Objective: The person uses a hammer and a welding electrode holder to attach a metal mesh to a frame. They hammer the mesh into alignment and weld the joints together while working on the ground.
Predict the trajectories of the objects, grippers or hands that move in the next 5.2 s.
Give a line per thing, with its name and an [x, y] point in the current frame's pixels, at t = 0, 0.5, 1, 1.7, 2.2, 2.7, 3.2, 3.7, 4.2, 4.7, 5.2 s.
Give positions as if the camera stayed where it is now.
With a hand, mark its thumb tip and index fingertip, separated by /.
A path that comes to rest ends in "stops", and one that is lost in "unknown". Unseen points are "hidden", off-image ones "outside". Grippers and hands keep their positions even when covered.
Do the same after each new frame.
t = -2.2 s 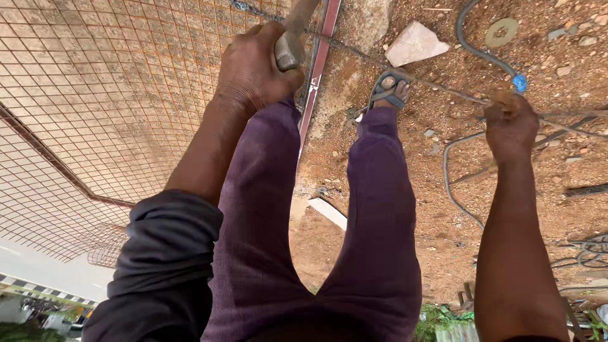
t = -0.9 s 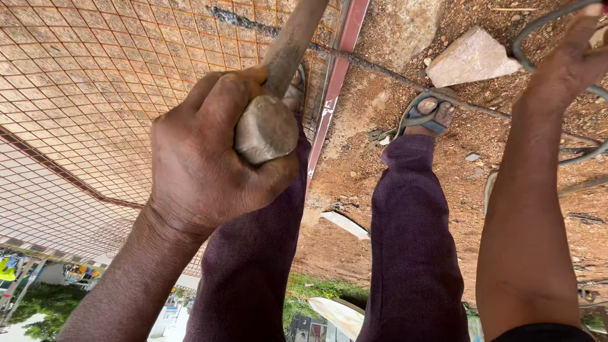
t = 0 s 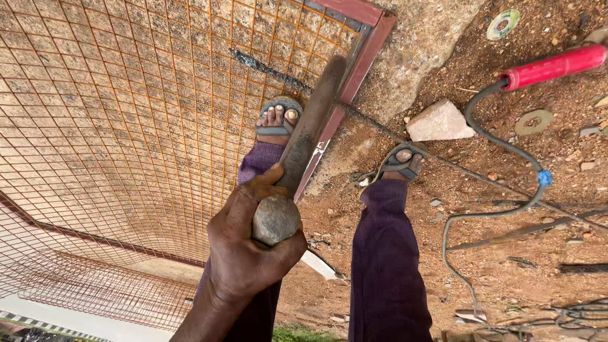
hammer with a metal handle: [296, 161] [295, 157] [327, 170] [317, 156] [324, 150] [321, 152] [323, 147] [321, 144] [323, 141] [322, 143] [318, 141]
red welding electrode holder: [561, 66] [561, 66] [560, 97] [429, 137] [411, 121] [367, 95] [381, 95] [404, 92] [390, 98] [357, 115] [360, 105]
left hand: [293, 224]/[280, 189] [297, 204]/[279, 163] [367, 234]/[346, 201] [347, 221]/[319, 187] [360, 218]/[333, 180] [364, 219]/[336, 186] [371, 223]/[343, 192] [368, 218]/[341, 186] stops
right hand: [480, 160]/[491, 148] [551, 158]/[546, 152] [540, 89]/[543, 85] [402, 160]/[440, 144] [392, 148]/[430, 134] [366, 122]/[387, 105] [379, 126]/[401, 108] [386, 124]/[410, 106] [381, 135]/[405, 110] [363, 151]/[379, 123] [364, 146]/[380, 117]

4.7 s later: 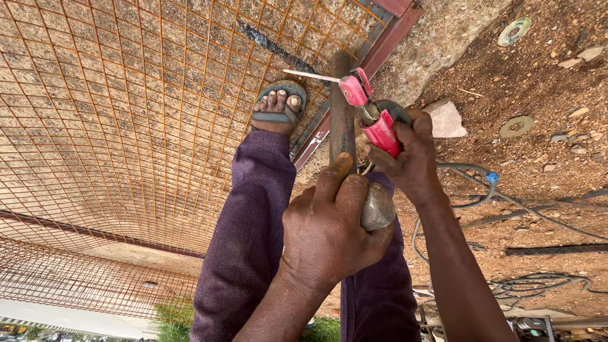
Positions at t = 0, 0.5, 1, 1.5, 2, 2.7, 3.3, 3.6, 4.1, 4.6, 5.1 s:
hammer with a metal handle: [343, 143] [338, 140] [335, 139] [337, 146] [335, 145] [364, 127] stops
red welding electrode holder: [371, 116] [376, 106] [380, 102] [379, 106] [379, 116] [428, 131] [428, 129] [428, 130] [430, 129] [437, 125] [428, 126]
left hand: [383, 210]/[360, 181] [380, 213]/[358, 184] [374, 213]/[353, 179] [377, 212]/[351, 181] [367, 208]/[336, 158] [408, 190]/[380, 158] [408, 193]/[379, 158] stops
right hand: [366, 148]/[383, 122] [367, 143]/[384, 116] [374, 141]/[388, 123] [371, 146]/[386, 124] [376, 155]/[390, 132] [407, 156]/[422, 151] [406, 152]/[421, 150] [404, 151]/[420, 149] [404, 150]/[420, 149] [416, 148]/[423, 144] [400, 146]/[425, 137]

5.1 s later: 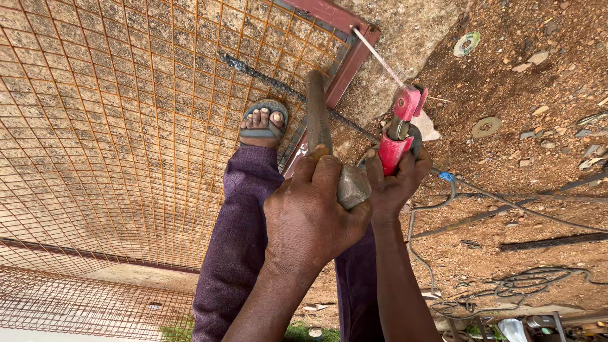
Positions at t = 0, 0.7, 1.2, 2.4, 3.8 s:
hammer with a metal handle: [319, 137] [318, 134] [318, 134] [291, 158] [296, 180]
red welding electrode holder: [399, 130] [397, 131] [394, 132] [405, 172] [447, 106]
left hand: [360, 197]/[335, 163] [364, 198]/[335, 163] [360, 193]/[335, 164] [270, 211]/[263, 171] [290, 235]/[278, 205]
right hand: [368, 152]/[391, 142] [373, 153]/[393, 143] [370, 153]/[389, 146] [386, 171]/[389, 169] [496, 125]/[507, 125]

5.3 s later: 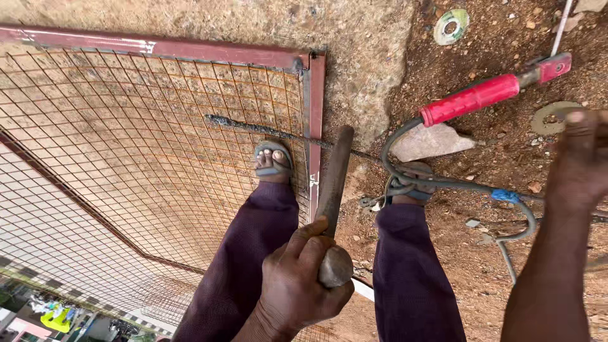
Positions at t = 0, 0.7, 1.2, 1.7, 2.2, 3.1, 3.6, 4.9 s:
hammer with a metal handle: [330, 207] [312, 287] [289, 272] [287, 266] [289, 267] [329, 222] [332, 211] [388, 164]
small pointed gray scrap piece: hidden [349, 99] [359, 113] [354, 99] [349, 97] [460, 100] stops
left hand: [342, 273]/[329, 240] [303, 329]/[300, 330] [280, 321]/[276, 315] [275, 319]/[272, 310] [276, 313]/[277, 308] [323, 309]/[314, 283] [303, 314]/[288, 284] [276, 240]/[299, 234]
right hand: [580, 121]/[598, 122] [337, 123]/[337, 116] [347, 122]/[351, 116] [341, 117]/[340, 108] [337, 115]/[339, 105] [331, 224]/[330, 205] [344, 230]/[361, 194] [373, 188]/[385, 182]

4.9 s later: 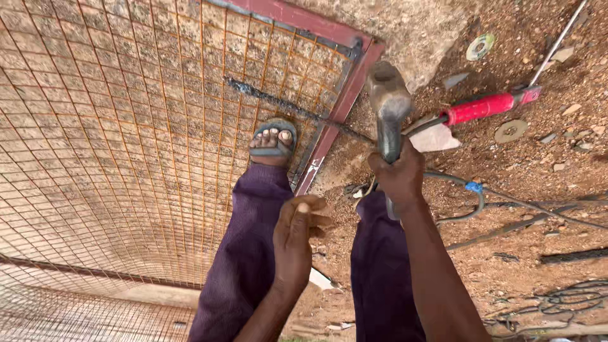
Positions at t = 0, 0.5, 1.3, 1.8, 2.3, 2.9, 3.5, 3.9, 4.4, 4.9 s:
hammer with a metal handle: [389, 128] [283, 190] [296, 133] [315, 133] [321, 138] [330, 151] [346, 141] [351, 141] [355, 150] [348, 124]
red welding electrode holder: [492, 105] [492, 105] [492, 105] [492, 105] [492, 105] [492, 105] [492, 105] [492, 105] [505, 99] [563, 172]
left hand: [301, 204]/[315, 198] [257, 219]/[234, 177] [291, 183]/[264, 152] [321, 204]/[291, 164] [344, 202]/[323, 170] [343, 213]/[325, 170] [382, 201]/[364, 165] [389, 209]/[371, 179] [372, 213]/[356, 173] [368, 182]/[349, 142]
right hand: [373, 152]/[384, 146] [302, 168]/[308, 155] [272, 130]/[297, 103] [345, 104]/[329, 80] [326, 101]/[318, 87] [334, 112]/[329, 102] [344, 96]/[336, 104] [347, 88]/[337, 93] [454, 94]/[447, 103] [478, 173]/[476, 162]

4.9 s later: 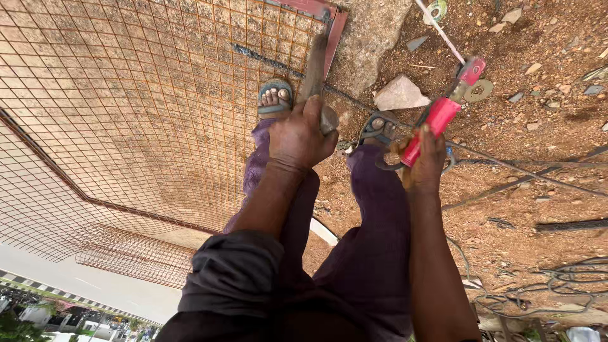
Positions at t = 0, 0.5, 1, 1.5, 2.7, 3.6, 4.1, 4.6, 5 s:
red welding electrode holder: [444, 112] [368, 80] [355, 70] [349, 66] [352, 65] [344, 65] [339, 67] [342, 58] [338, 55]
left hand: [330, 129]/[315, 97] [344, 119]/[332, 94] [348, 128]/[338, 96] [349, 131]/[338, 99] [347, 123]/[338, 100] [348, 125]/[337, 102] [345, 125]/[335, 104] [348, 123]/[337, 105] [349, 126]/[339, 94]
right hand: [423, 129]/[426, 122] [359, 110]/[380, 95] [364, 101]/[372, 81] [355, 96]/[366, 78] [356, 94]/[369, 76] [352, 96]/[367, 75] [356, 99]/[368, 73] [352, 92]/[367, 74] [353, 86]/[368, 69]

